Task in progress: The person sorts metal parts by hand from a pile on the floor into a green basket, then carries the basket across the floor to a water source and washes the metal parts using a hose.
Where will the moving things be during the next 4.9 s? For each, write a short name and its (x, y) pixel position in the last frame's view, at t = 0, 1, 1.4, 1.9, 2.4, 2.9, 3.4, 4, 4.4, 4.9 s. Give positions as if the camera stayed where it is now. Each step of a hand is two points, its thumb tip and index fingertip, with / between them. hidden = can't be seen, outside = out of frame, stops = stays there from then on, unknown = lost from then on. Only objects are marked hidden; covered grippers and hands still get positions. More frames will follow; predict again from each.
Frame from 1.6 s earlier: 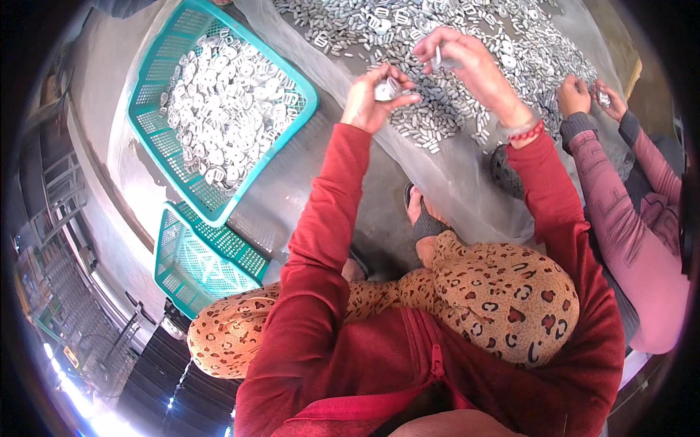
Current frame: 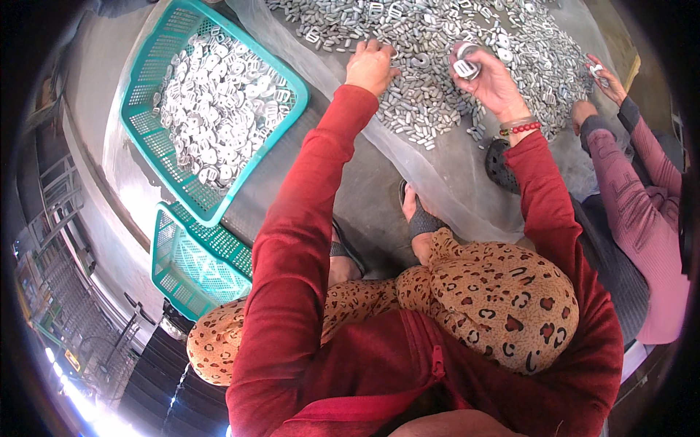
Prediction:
handful of silver metal parts: hidden hidden hidden hidden (398, 73) (247, 71) hidden hidden hidden hidden
handful of silver metal parts: (466, 66) (485, 56) (459, 57) (434, 59) (471, 51) hidden hidden (440, 58) (433, 63) (451, 65)
handful of silver metal parts: hidden hidden hidden hidden hidden hidden hidden (350, 103) (367, 67) hidden
left hand: (397, 65)/(390, 56) (386, 54)/(366, 46) (382, 46)/(382, 47) (390, 59)/(379, 57) (395, 41)/(416, 51) (204, 69)/(218, 58) (306, 39)/(306, 29) (359, 109)/(345, 91) (371, 60)/(370, 57) (419, 75)/(407, 68)
right hand: (465, 57)/(452, 52) (487, 49)/(482, 53) (423, 76)/(428, 67) (437, 55)/(445, 60) (452, 60)/(452, 52) (440, 27)/(461, 12) (403, 76)/(387, 61) (447, 54)/(445, 27) (436, 69)/(431, 64) (459, 68)/(462, 58)

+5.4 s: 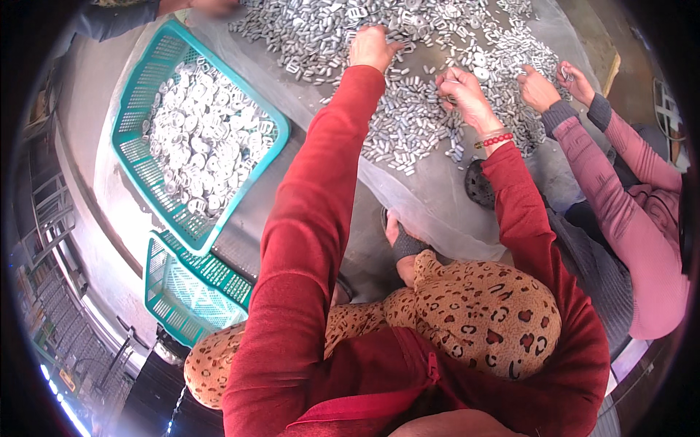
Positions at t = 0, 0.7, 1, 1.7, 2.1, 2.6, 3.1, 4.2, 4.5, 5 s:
handful of silver metal parts: (450, 98) (418, 84) (403, 78) hidden hidden (444, 74) (432, 66) hidden hidden hidden
handful of silver metal parts: hidden (338, 68) (340, 70) (346, 74) (349, 77) (378, 50) (362, 68) (316, 69) hidden hidden
left hand: (401, 49)/(391, 39) (326, 46)/(337, 51) (360, 39)/(343, 34) (401, 89)/(403, 75) (347, 58)/(360, 58) (388, 28)/(398, 31) (369, 48)/(369, 47) (291, 58)/(302, 45) (161, 173)/(156, 171) (263, 117)/(249, 99)
right hand: (448, 90)/(450, 84) (400, 53)/(402, 42) (409, 72)/(411, 76) (425, 63)/(421, 54) (421, 79)/(432, 75) (435, 56)/(428, 58) (427, 64)/(432, 64) (381, 13)/(374, 13) (303, 48)/(288, 37) (367, 56)/(360, 43)

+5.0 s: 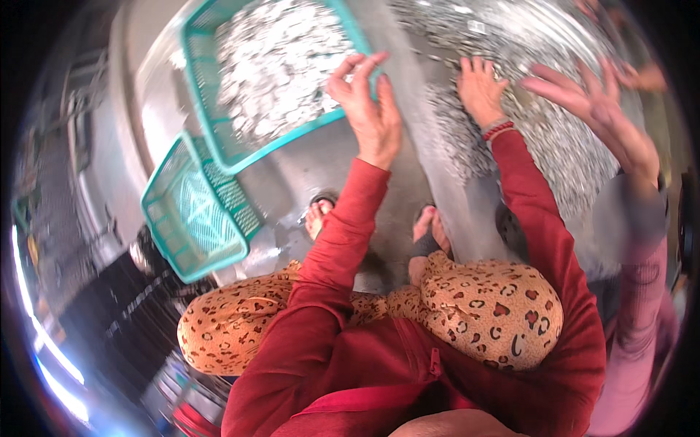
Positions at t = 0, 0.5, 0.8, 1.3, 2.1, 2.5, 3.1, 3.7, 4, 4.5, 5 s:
handful of silver metal parts: hidden hidden hidden hidden hidden hidden (456, 92) (467, 96) (471, 86) (493, 91) (495, 83)
handful of silver metal parts: hidden hidden hidden hidden hidden hidden hidden (528, 118) (513, 88) hidden hidden
left hand: (396, 80)/(395, 59) (490, 117)/(498, 106) (506, 128)/(514, 122) (507, 132)/(505, 127) (515, 162)/(515, 148) (496, 124)/(491, 121) (464, 91)/(464, 86) (478, 90)/(475, 90) (480, 80)/(479, 81) (504, 100)/(494, 85) (493, 81)/(489, 77)
right hand: (477, 78)/(478, 65) (519, 141)/(511, 129) (536, 131)/(527, 121) (541, 101)/(536, 96) (513, 31)/(518, 8) (484, 20)/(492, 4) (513, 105)/(506, 88) (521, 100)/(516, 91) (508, 94)/(508, 76) (514, 93)/(508, 88) (508, 75)/(499, 73)

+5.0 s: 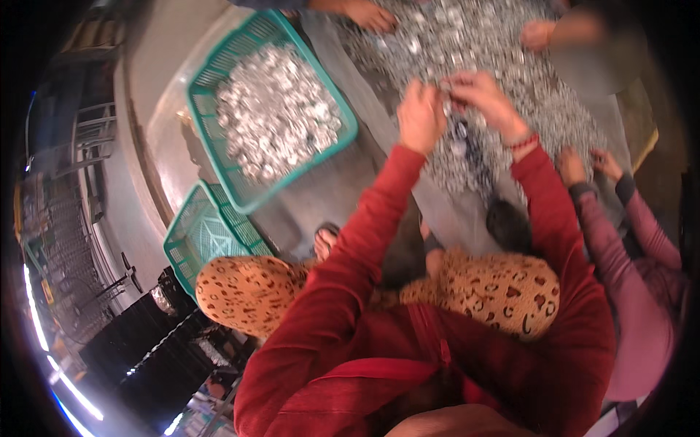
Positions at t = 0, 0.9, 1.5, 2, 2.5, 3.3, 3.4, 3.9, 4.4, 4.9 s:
handful of silver metal parts: (447, 100) (444, 86) (446, 109) hidden hidden hidden hidden (404, 106) (421, 110) (416, 119)
handful of silver metal parts: hidden (463, 78) (456, 88) (461, 88) (514, 107) (483, 120) (486, 118) (500, 111) (509, 129) (480, 130)
left hand: (444, 99)/(440, 95) (458, 93)/(446, 86) (444, 90)/(443, 86) (449, 91)/(448, 82) (457, 126)/(448, 105) (438, 127)/(422, 123) (438, 125)/(424, 121) (398, 87)/(408, 94) (424, 111)/(418, 100) (427, 111)/(420, 108)
right hand: (455, 90)/(449, 89) (466, 82)/(461, 74) (457, 93)/(451, 85) (461, 91)/(454, 82) (507, 93)/(505, 99) (478, 104)/(471, 110) (460, 119)/(463, 119) (496, 98)/(488, 105) (509, 110)/(500, 118) (478, 132)/(485, 130)

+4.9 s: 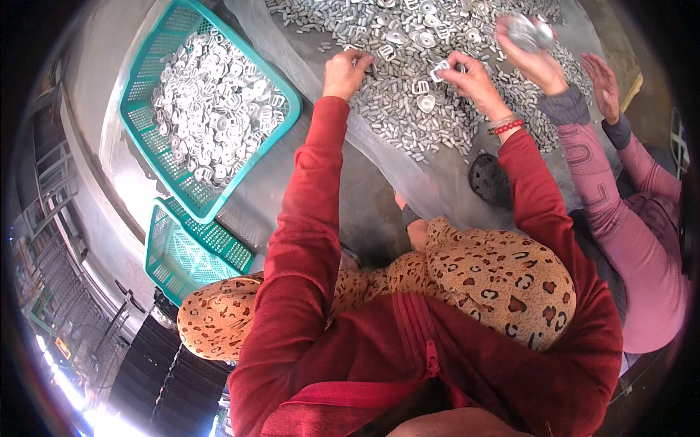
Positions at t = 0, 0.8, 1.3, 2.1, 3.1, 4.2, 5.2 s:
handful of silver metal parts: (362, 69) (354, 91) (356, 78) hidden (374, 48) hidden hidden
handful of silver metal parts: (444, 71) (444, 88) (446, 77) (479, 72) (480, 61) hidden hidden
left hand: (374, 58)/(364, 55) (370, 91)/(362, 81) (364, 70)/(367, 63) (430, 95)/(435, 77) (390, 55)/(386, 41) (354, 48)/(354, 33) (394, 72)/(381, 74)
right hand: (442, 74)/(451, 70) (438, 87)/(445, 86) (435, 85)/(438, 82) (481, 65)/(467, 52) (480, 44)/(472, 45) (445, 84)/(441, 78) (442, 21)/(433, 20)

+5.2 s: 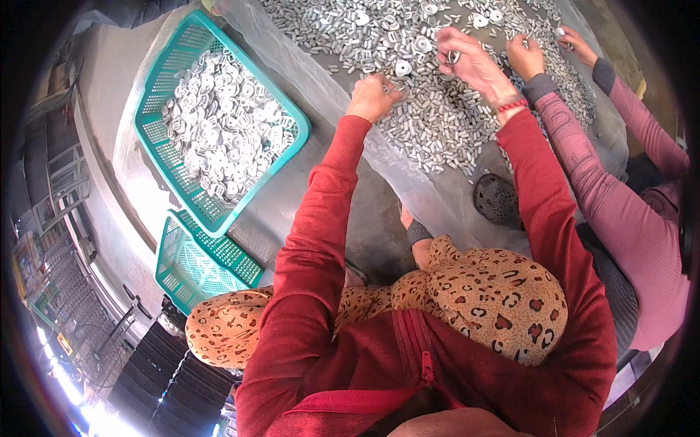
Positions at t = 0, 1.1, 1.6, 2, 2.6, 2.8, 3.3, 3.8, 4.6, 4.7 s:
handful of silver metal parts: (387, 86) (363, 69) (388, 72) (376, 63) (369, 77) (367, 81) (359, 76) (350, 71) hidden hidden
handful of silver metal parts: (452, 57) hidden (471, 88) (452, 82) (429, 75) (423, 74) (458, 83) (446, 53) (463, 92) (455, 90)
left hand: (401, 93)/(389, 94) (350, 50)/(366, 52) (385, 65)/(379, 65) (371, 43)/(390, 41) (420, 99)/(414, 95) (382, 85)/(374, 79) (375, 79)/(355, 71) (353, 53)/(355, 51) (384, 81)/(376, 80) (385, 82)/(385, 87)
right hand: (446, 41)/(438, 40) (435, 79)/(440, 73) (464, 69)/(463, 74) (435, 86)/(439, 82) (433, 36)/(437, 29) (421, 74)/(427, 68) (449, 69)/(445, 73) (435, 47)/(424, 41) (465, 73)/(457, 74) (447, 74)/(439, 69)

